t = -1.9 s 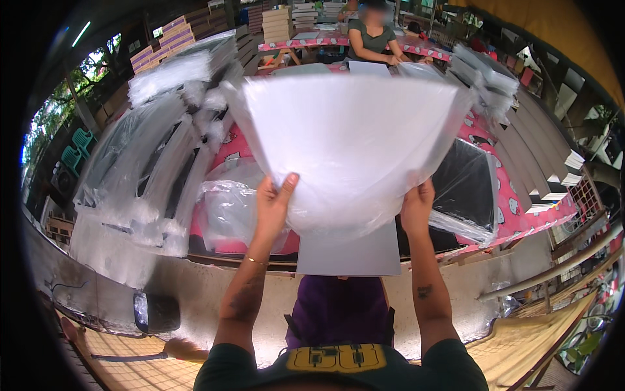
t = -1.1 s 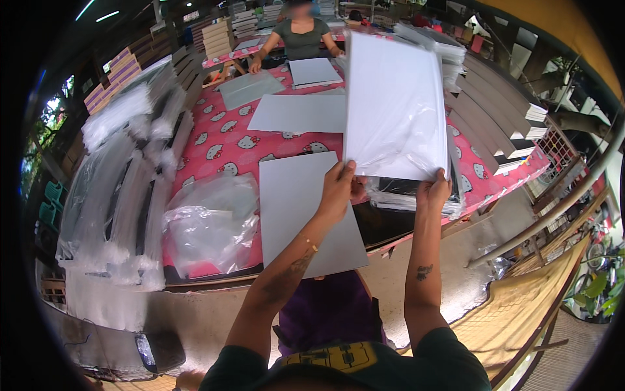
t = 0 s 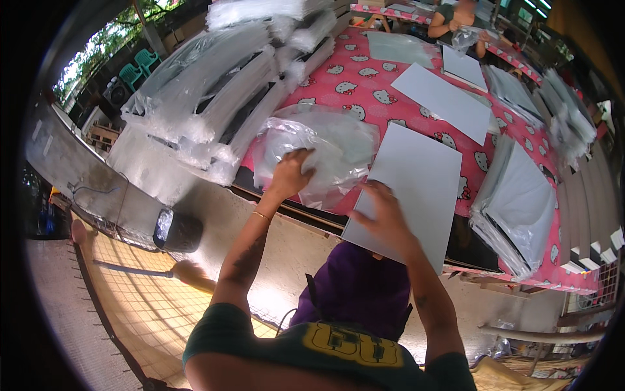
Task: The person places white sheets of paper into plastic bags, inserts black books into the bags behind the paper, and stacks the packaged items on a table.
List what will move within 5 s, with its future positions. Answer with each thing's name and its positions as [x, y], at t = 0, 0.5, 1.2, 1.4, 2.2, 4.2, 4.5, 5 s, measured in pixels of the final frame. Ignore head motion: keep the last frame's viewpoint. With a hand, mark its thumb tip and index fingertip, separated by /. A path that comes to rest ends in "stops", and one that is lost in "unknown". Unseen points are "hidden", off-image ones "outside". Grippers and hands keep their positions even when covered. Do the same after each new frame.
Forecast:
white and black board: [412, 191] [412, 191] [412, 191] [412, 191] [412, 191] [412, 191] [412, 191] [411, 205]
clear plastic bag: [317, 152] [327, 144] [410, 163] [470, 189] [418, 210] [424, 281] [396, 275] [391, 268]
left hand: [313, 162]/[311, 154] [345, 105]/[341, 103] [365, 141]/[359, 143] [264, 94]/[271, 97] [366, 183]/[365, 177] [348, 281]/[358, 279] [335, 257]/[347, 250] [339, 242]/[344, 237]
right hand: [365, 208]/[372, 183] [348, 143]/[346, 138] [460, 162]/[447, 158] [532, 198]/[523, 191] [447, 220]/[446, 203] [493, 294]/[467, 284] [458, 298]/[451, 287] [446, 286]/[449, 279]

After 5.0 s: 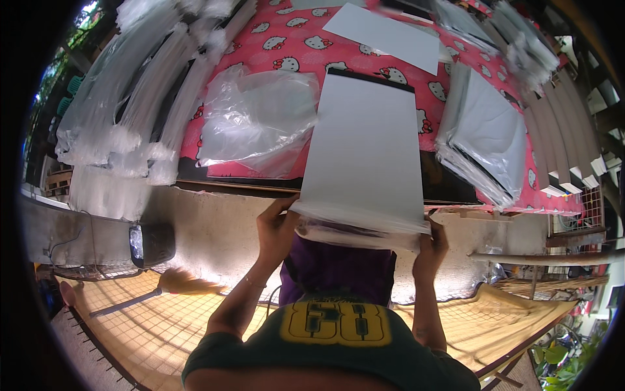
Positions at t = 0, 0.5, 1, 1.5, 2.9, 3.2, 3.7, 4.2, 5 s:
white and black board: [364, 152] [382, 59] [373, 54] [398, 42] [502, 135] [492, 129] [489, 133] stops
clear plastic bag: [359, 227] [391, 34] [375, 39] [404, 29] [503, 128] [493, 123] [490, 128] stops
clear plastic bag: hidden hidden hidden hidden hidden hidden [258, 121] [264, 128] [347, 184]
left hand: [297, 211]/[301, 204] [270, 55]/[280, 39] [316, 88]/[299, 68] [320, 53]/[320, 56] [459, 134]/[452, 132] [450, 139]/[444, 136] [265, 121]/[257, 103] [224, 70]/[227, 84] [328, 143]/[323, 129]
right hand: [425, 229]/[426, 220] [492, 95]/[482, 77] [411, 119]/[416, 118] [433, 114]/[433, 109] [511, 186]/[521, 180] [500, 185]/[510, 189] [470, 182]/[472, 173] [303, 114]/[302, 113] [375, 149]/[369, 143]

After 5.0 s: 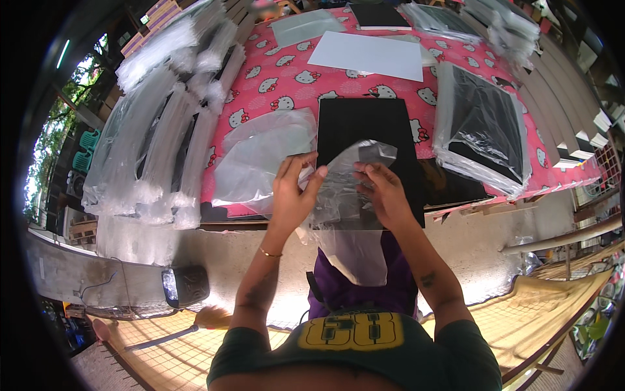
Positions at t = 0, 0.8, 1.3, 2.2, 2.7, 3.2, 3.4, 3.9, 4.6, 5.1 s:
white and black board: [366, 137] [366, 137] [366, 137] [366, 137] [366, 137] [366, 137] [366, 137] [376, 179] [345, 89] [411, 79]
clear plastic bag: [350, 205] [372, 204] [425, 253] [472, 210] [385, 213] [410, 245] [372, 240] [388, 233] [347, 89] [419, 85]
left hand: [325, 172]/[318, 160] [304, 173]/[302, 174] [337, 202]/[353, 193] [321, 221]/[323, 216] [278, 183]/[303, 185] [306, 256]/[322, 249] [294, 245]/[303, 225] [301, 238]/[301, 218] [294, 157]/[296, 152] [345, 124]/[347, 129]
right hand: [370, 168]/[365, 163] [394, 186]/[393, 186] [377, 212]/[375, 208] [460, 187]/[435, 195] [419, 234]/[413, 236] [454, 245]/[435, 233] [418, 261]/[412, 246] [436, 238]/[437, 228] [415, 147]/[412, 145] [458, 118]/[457, 113]

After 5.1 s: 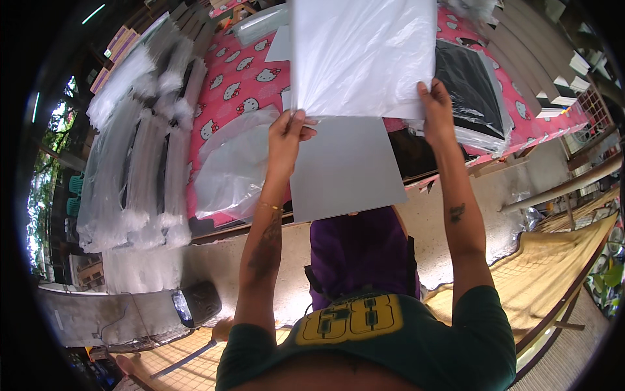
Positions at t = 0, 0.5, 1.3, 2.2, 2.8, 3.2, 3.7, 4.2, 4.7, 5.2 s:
white and black board: [363, 54] [463, 64] [482, 84] [418, 88] stops
clear plastic bag: [363, 57] [461, 62] [479, 82] [421, 87] stops
clear plastic bag: hidden hidden hidden [236, 168] [246, 168] [331, 111] [320, 159] [331, 197] [341, 172] [329, 192]
left hand: [305, 112]/[308, 118] [414, 81]/[415, 77] [435, 122]/[424, 103] [258, 200]/[251, 188] [258, 170]/[250, 156] [217, 168]/[209, 155] [285, 149]/[286, 151] [298, 198]/[305, 198] [275, 191]/[280, 191] [253, 186]/[280, 193]
right hand: [421, 84]/[421, 79] [507, 102]/[502, 101] [494, 137]/[502, 144] [443, 146]/[444, 141] [298, 134]/[292, 136] [420, 77]/[406, 75] [377, 149]/[361, 147] [360, 197]/[349, 178] [432, 134]/[414, 134] [413, 177]/[393, 180]

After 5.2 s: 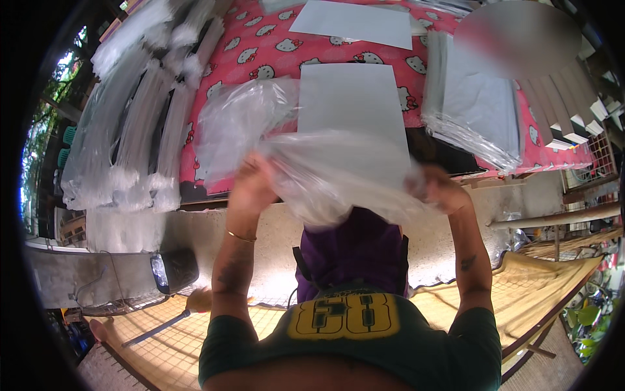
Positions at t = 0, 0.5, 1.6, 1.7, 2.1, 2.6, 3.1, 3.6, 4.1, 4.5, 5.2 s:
white and black board: [352, 117] [352, 117] [325, 28] [327, 34] [375, 33] [484, 84] [480, 98] [479, 91] stops
clear plastic bag: [342, 178] [349, 230] [324, 30] [327, 36] [374, 34] [482, 81] [478, 95] [478, 88] stops
clear plastic bag: hidden hidden hidden hidden hidden hidden [251, 120] [246, 124] [281, 108] [311, 100] [378, 99]
left hand: [262, 158]/[290, 171] [285, 220]/[290, 200] [236, 85]/[245, 77] [258, 107]/[266, 102] [316, 83]/[315, 84] [448, 95]/[449, 95] [384, 109]/[382, 100] [242, 111]/[236, 110] [262, 93]/[257, 93] [291, 105]/[288, 105] [330, 101]/[352, 73]
right hand: [429, 178]/[406, 177] [407, 223]/[408, 203] [419, 65]/[410, 60] [405, 92]/[397, 89] [438, 93]/[438, 89] [520, 137]/[525, 128] [516, 150]/[524, 150] [275, 116]/[273, 126] [318, 89]/[314, 88] [358, 93]/[347, 87] [426, 92]/[424, 79]

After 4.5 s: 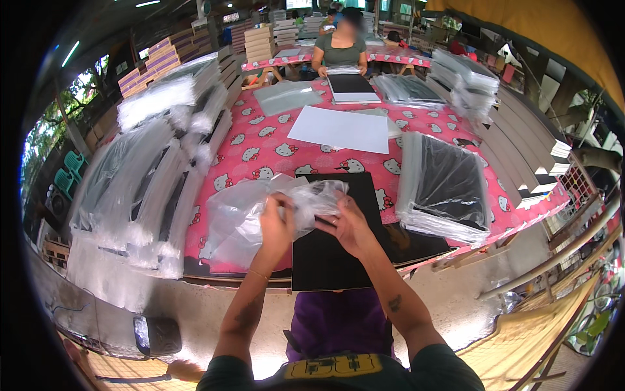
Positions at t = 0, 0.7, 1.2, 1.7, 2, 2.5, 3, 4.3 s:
white and black board: [330, 244] [330, 244] [330, 244] [330, 244] [330, 244] [340, 228] [327, 247] [459, 172]
clear plastic bag: [311, 203] [360, 204] [325, 234] [371, 267] [354, 287] [343, 299] [340, 300] [455, 171]
left hand: [294, 205]/[291, 205] [326, 206]/[342, 185] [260, 241]/[269, 222] [310, 282]/[315, 281] [277, 282]/[292, 270] [289, 298]/[292, 281] [246, 288]/[245, 273] [419, 189]/[420, 189]
right hand: [346, 198]/[338, 193] [399, 194]/[397, 184] [419, 233]/[415, 237] [432, 224]/[412, 226] [427, 285]/[407, 271] [397, 296]/[401, 276] [436, 286]/[432, 255] [491, 214]/[489, 209]

